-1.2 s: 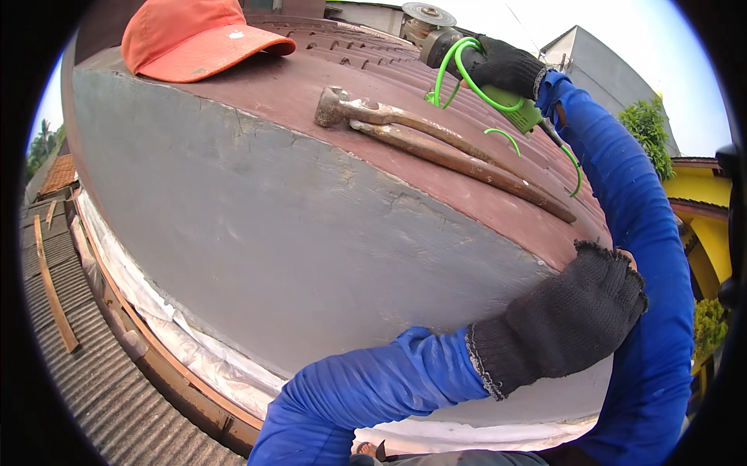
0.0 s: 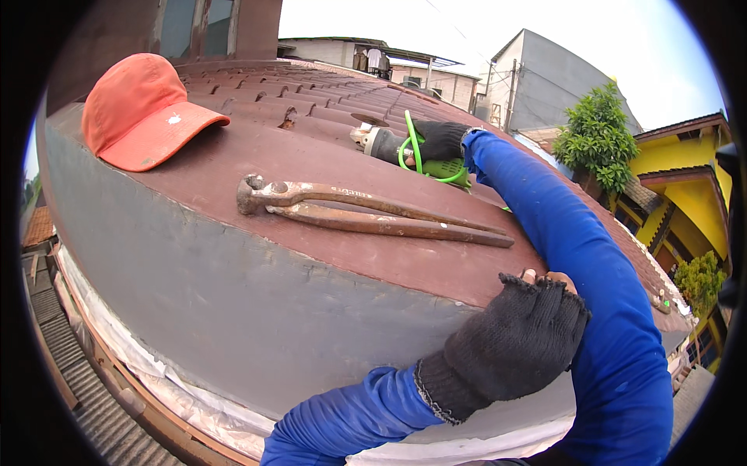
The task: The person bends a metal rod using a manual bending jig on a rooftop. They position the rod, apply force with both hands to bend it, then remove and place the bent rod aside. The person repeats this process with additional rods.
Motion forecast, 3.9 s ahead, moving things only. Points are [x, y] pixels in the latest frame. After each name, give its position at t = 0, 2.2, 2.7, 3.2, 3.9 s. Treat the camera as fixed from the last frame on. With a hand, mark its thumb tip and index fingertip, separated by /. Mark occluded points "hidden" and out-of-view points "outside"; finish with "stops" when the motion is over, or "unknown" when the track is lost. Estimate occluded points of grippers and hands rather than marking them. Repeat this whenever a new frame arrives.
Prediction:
green angle grinder with cord: [411, 151] [427, 159] stops
purple water bottle with teal cap: hidden [589, 262] [620, 231] [709, 323] outside
right hand: [407, 165]/[410, 142] [611, 276]/[592, 254] [629, 254]/[628, 226] [702, 350]/[701, 326] outside

